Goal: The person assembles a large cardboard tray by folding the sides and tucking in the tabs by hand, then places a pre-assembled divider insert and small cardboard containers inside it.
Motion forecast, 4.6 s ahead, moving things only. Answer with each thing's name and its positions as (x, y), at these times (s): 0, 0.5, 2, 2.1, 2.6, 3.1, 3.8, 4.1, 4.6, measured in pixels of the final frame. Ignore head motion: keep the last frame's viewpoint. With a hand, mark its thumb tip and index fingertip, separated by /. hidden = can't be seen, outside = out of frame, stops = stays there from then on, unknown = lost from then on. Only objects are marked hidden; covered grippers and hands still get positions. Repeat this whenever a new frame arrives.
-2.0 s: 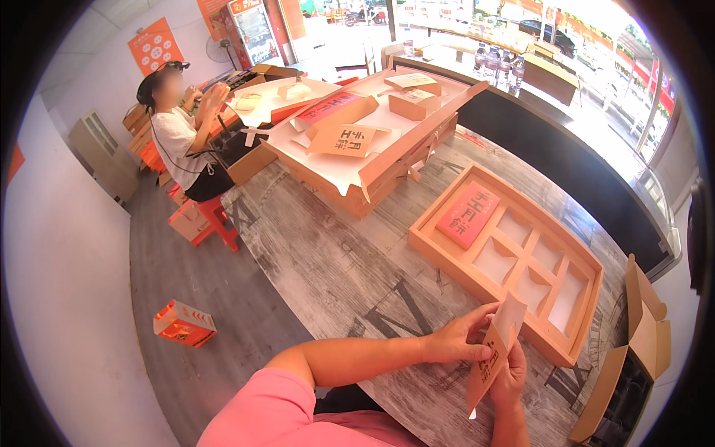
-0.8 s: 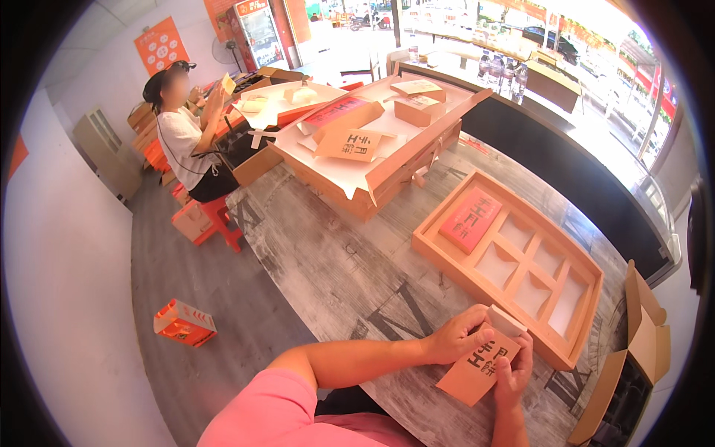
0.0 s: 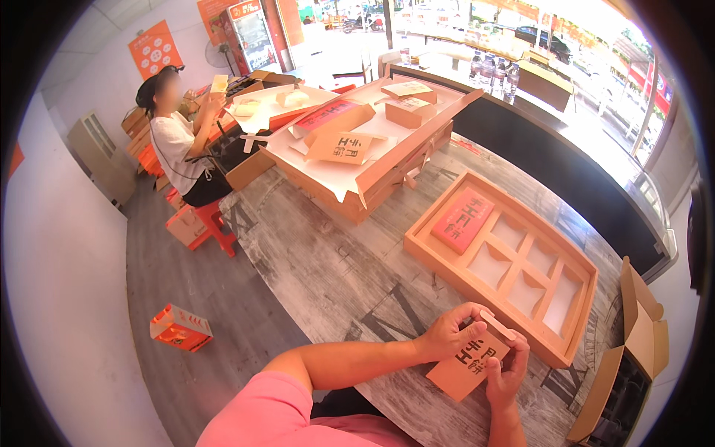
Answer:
left hand: (483, 326)/(487, 320) (481, 320)/(477, 316) (482, 322)/(485, 320) (481, 322)/(486, 320) (477, 326)/(485, 326) (479, 328)/(485, 324) (479, 327)/(485, 318) (481, 324)/(486, 317) (487, 364)/(496, 313)
right hand: (490, 360)/(507, 338) (488, 358)/(501, 339) (480, 362)/(496, 340) (480, 362)/(496, 340) (482, 359)/(491, 349) (479, 360)/(493, 345) (481, 363)/(496, 343) (478, 365)/(495, 345) (495, 354)/(510, 333)

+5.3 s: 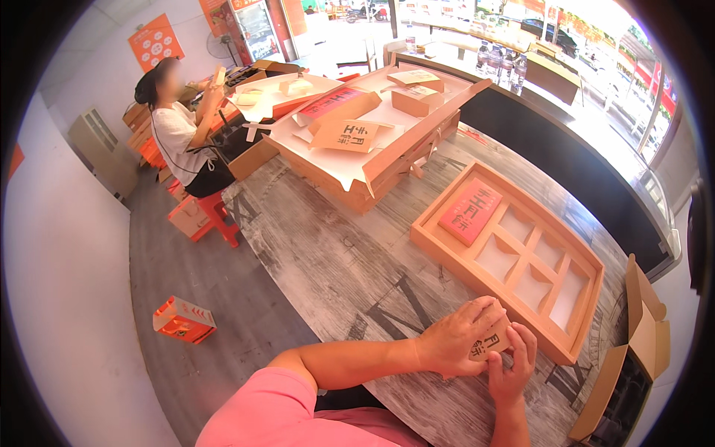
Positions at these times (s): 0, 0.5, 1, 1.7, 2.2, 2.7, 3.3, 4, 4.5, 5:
small kraft cardboard box with red diamond label and black characters: (483, 341) (482, 339) (480, 345) (478, 355) (480, 357) (475, 361) (475, 339) (476, 347) (503, 340) (497, 340)
left hand: (492, 358)/(502, 309) (490, 362)/(502, 309) (488, 368)/(500, 318) (489, 361)/(500, 314) (489, 336)/(498, 310) (484, 335)/(491, 318) (474, 309)/(482, 292) (476, 313)/(481, 301) (470, 352)/(500, 289) (467, 359)/(492, 285)
right hand: (490, 351)/(508, 330) (495, 351)/(510, 337) (497, 355)/(508, 339) (506, 352)/(514, 339) (515, 349)/(515, 335) (511, 349)/(504, 338) (484, 354)/(503, 330) (472, 357)/(497, 335) (483, 353)/(520, 329) (482, 352)/(517, 330)

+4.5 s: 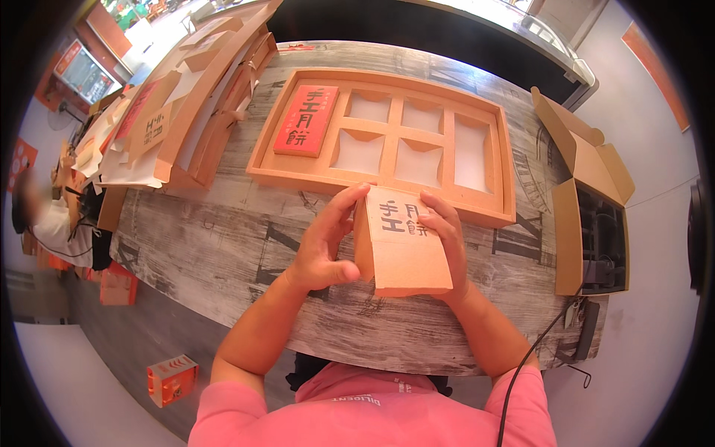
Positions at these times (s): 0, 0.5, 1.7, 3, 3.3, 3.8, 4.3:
small kraft cardboard box with red diamond label and black characters: (402, 240) (397, 242) (400, 237) (398, 232) (399, 227) (393, 226) (400, 228)
left hand: (360, 276)/(367, 186) (370, 281)/(360, 184) (374, 266)/(379, 196) (370, 249)/(381, 203) (372, 237)/(379, 198) (375, 228)/(360, 190) (379, 232)/(372, 219)
right hand: (393, 262)/(418, 217) (391, 260)/(414, 220) (390, 270)/(415, 217) (394, 263)/(409, 214) (401, 252)/(419, 210) stops

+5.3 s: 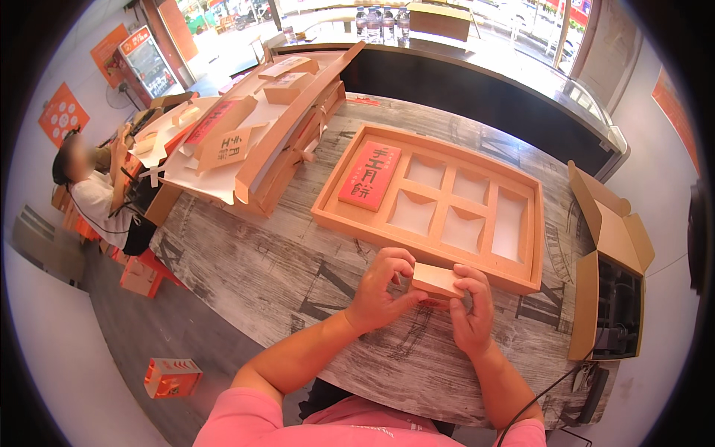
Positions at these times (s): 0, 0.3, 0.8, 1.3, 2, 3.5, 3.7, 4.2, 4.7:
small kraft cardboard box with red diamond label and black characters: (437, 284) (437, 285) (437, 284) (436, 282) (437, 279) (414, 214) (422, 177) (419, 165) (420, 165)
left hand: (425, 294)/(411, 273) (422, 298)/(415, 276) (419, 296)/(415, 285) (419, 291)/(413, 285) (410, 281)/(405, 263) (398, 240)/(390, 204) (409, 192)/(407, 163) (409, 172)/(410, 155) (409, 176)/(408, 157)
right hand: (455, 298)/(458, 286) (452, 299)/(457, 287) (448, 301)/(456, 295) (443, 300)/(455, 295) (450, 295)/(468, 262) (441, 290)/(451, 269) (441, 289)/(450, 273) (438, 291)/(449, 278) (438, 291)/(449, 279)

